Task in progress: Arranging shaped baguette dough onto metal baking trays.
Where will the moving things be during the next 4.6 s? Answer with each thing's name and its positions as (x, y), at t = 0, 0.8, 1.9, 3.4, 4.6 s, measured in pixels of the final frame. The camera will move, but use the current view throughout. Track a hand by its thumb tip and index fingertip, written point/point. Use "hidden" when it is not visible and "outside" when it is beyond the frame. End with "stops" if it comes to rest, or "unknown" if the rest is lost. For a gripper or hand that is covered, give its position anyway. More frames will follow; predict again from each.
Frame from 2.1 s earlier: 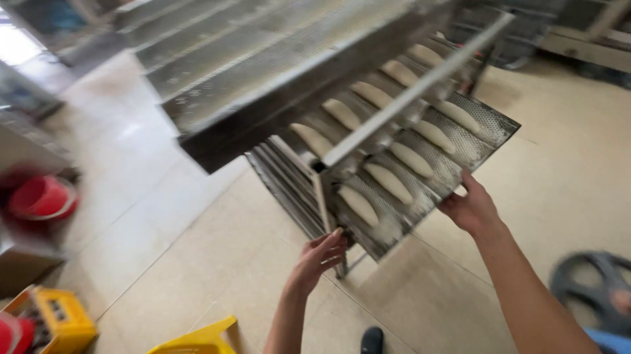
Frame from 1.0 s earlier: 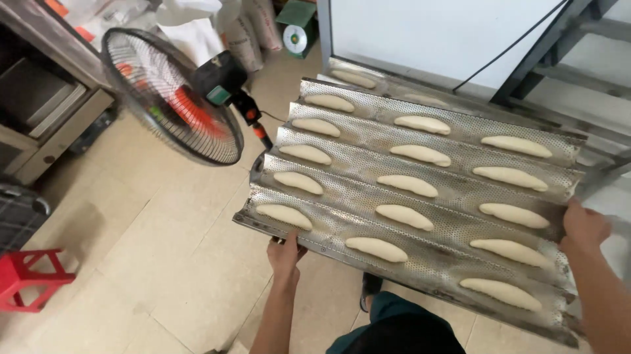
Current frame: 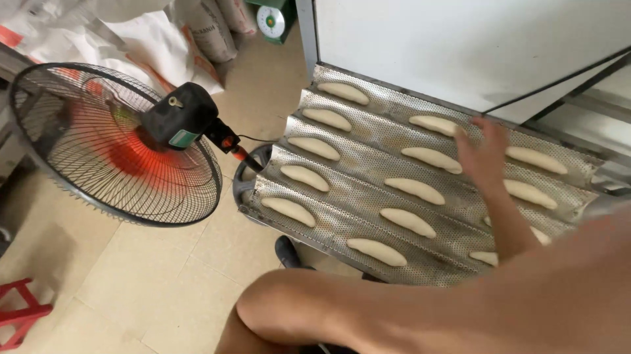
baguette dough piece: (343, 92) (362, 94) (366, 97) (360, 95) (360, 95)
baguette dough piece: (327, 119) (327, 119) (327, 119) (344, 101) (340, 116)
baguette dough piece: (314, 148) (314, 148) (314, 148) (314, 148) (313, 131)
baguette dough piece: (472, 288) (489, 298) stops
left hand: (534, 243)/(538, 216) (334, 82)/(336, 89) (356, 88)/(356, 90) (346, 105)/(348, 103) (317, 124)/(316, 133)
right hand: (461, 132)/(472, 127) (362, 103)/(360, 92) (375, 102)/(379, 89) (352, 118)/(356, 108) (317, 152)/(319, 146)

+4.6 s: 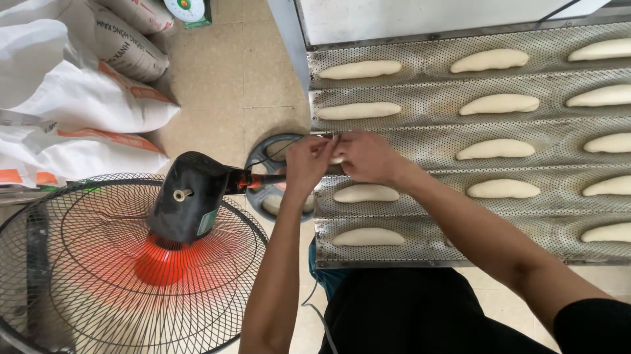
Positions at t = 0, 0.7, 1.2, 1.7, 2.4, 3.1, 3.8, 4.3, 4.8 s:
baguette dough piece: (347, 157) (361, 152) (362, 161) stops
baguette dough piece: (366, 194) (366, 194) (366, 194) (348, 212) (364, 215) (361, 210) (357, 203) stops
left hand: (334, 138)/(335, 146) (349, 152)/(344, 144) (332, 163)/(321, 155) (335, 185)/(340, 182) (353, 196)/(349, 182) (334, 195)/(331, 188) (359, 222)/(361, 219) (354, 215)/(355, 203) (336, 222)/(337, 211)
right hand: (344, 163)/(340, 155) (379, 159)/(377, 143) (399, 161)/(396, 151) (347, 200)/(341, 192) (379, 202)/(376, 183) (398, 199)/(395, 190) (366, 243)/(362, 222) (384, 234)/(384, 213) (405, 227)/(401, 211)

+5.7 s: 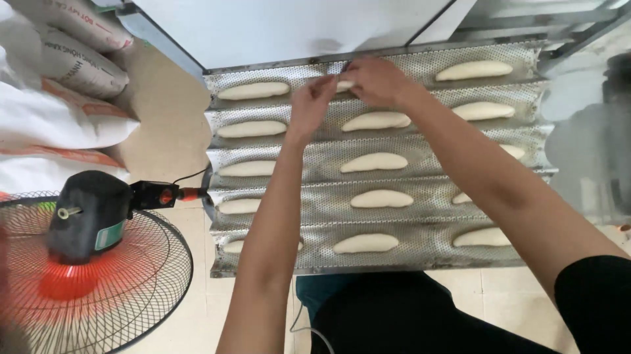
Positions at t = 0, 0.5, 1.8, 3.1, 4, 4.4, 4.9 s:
baguette dough piece: (350, 85) (370, 75) (360, 72) stops
baguette dough piece: (376, 121) (376, 121) (355, 121) (371, 112) (365, 111) stops
baguette dough piece: (374, 162) (374, 162) (374, 162) (374, 162) (365, 151) (369, 145) (372, 151)
left hand: (334, 86)/(332, 80) (363, 76)/(357, 70) (342, 104)/(343, 108) (342, 117)/(329, 112) (353, 135)/(361, 144) (366, 144)/(360, 134) (338, 156)/(333, 148)
right hand: (357, 89)/(346, 80) (380, 86)/(379, 70) (353, 132)/(348, 122) (403, 112)/(400, 104) (360, 162)/(354, 149) (389, 159)/(384, 140) (412, 152)/(408, 142)

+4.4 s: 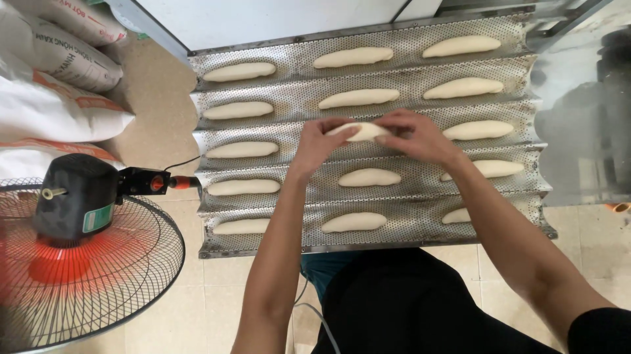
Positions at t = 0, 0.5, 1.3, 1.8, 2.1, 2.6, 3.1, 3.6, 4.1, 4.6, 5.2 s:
baguette dough piece: (359, 131) (364, 138) (351, 144) stops
baguette dough piece: (370, 178) (370, 178) (359, 181) (367, 174) (368, 180) (356, 178) (358, 176) (347, 185) stops
baguette dough piece: (354, 222) (354, 222) (354, 222) (354, 222) (354, 222) (354, 222) (354, 222) (349, 222) (342, 228) (342, 233) (357, 226)
left hand: (358, 131)/(352, 121) (331, 144)/(326, 136) (350, 167)/(358, 170) (363, 172)/(360, 158) (339, 177)/(338, 168) (321, 176)/(317, 168) (327, 179)/(328, 170) (341, 194)/(346, 197) (342, 199)/(340, 188) (316, 210)/(315, 200) (321, 190)/(317, 182)
right hand: (380, 145)/(376, 128) (404, 140)/(400, 130) (357, 187)/(353, 172) (386, 184)/(380, 163) (391, 181)/(389, 168) (396, 175)/(394, 166) (382, 186)/(379, 173) (347, 216)/(343, 201) (367, 213)/(363, 192) (388, 209)/(386, 198) (399, 202)/(396, 187)

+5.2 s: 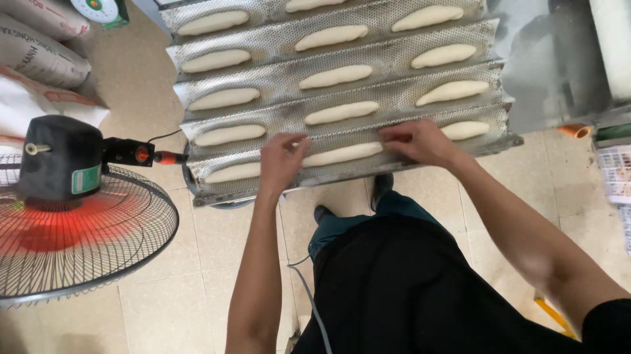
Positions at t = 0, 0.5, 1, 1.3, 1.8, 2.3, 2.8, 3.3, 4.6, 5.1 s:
baguette dough piece: (427, 18) (427, 18) (427, 18) (427, 18) (427, 18) (415, 33) (427, 9) (434, 29) (447, 7) (447, 7)
baguette dough piece: (444, 55) (444, 55) (444, 55) (444, 55) (444, 55) (444, 55) (444, 55) (444, 55) (456, 48) (448, 56)
left hand: (311, 140)/(306, 136) (377, 31)/(368, 25) outside/(402, 0) outside outside/(377, 8) (400, 17)/(392, 26) (424, 14)/(412, 14) (397, 44)/(379, 47) (428, 53)/(418, 56) (397, 79)/(395, 75)
right hand: (387, 146)/(383, 133) (409, 9)/outside (429, 5)/outside outside outside (403, 55)/(399, 48) (438, 34)/(431, 16) (457, 39)/(454, 25) (462, 69)/(456, 52) (474, 65)/(469, 50)

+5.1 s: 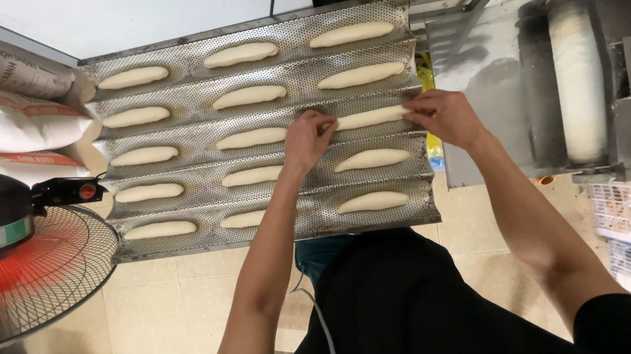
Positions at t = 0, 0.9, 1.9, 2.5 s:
baguette dough piece: (372, 159) (372, 159) (374, 163) (362, 146)
baguette dough piece: (373, 202) (373, 202) (373, 202) (344, 210)
left hand: (334, 125)/(334, 120) (365, 149)/(364, 151) (346, 171)/(332, 161) (337, 180)/(337, 175)
right hand: (409, 118)/(404, 103) (380, 166)/(373, 147) (412, 160)/(413, 146) (350, 203)/(347, 190)

